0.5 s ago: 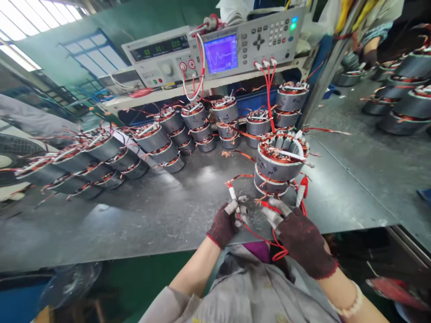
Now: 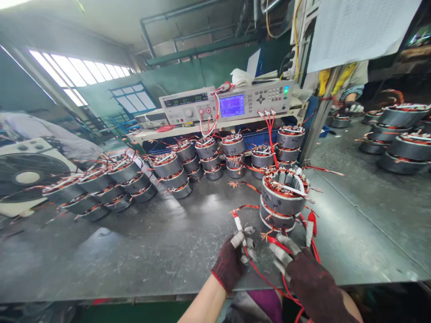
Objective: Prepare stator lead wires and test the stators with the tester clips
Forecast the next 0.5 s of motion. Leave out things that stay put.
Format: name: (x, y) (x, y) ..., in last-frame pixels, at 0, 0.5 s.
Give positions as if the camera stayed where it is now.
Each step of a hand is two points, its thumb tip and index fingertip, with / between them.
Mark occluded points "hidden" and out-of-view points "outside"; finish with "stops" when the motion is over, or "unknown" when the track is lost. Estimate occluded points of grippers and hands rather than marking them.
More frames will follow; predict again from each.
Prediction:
red and white test clip with metal tip: (238, 222) (253, 257)
red and white test clip: (279, 246) (335, 251)
left hand: (246, 233)/(250, 235) (265, 284)/(269, 275)
right hand: (293, 262)/(288, 271) (319, 243)/(323, 226)

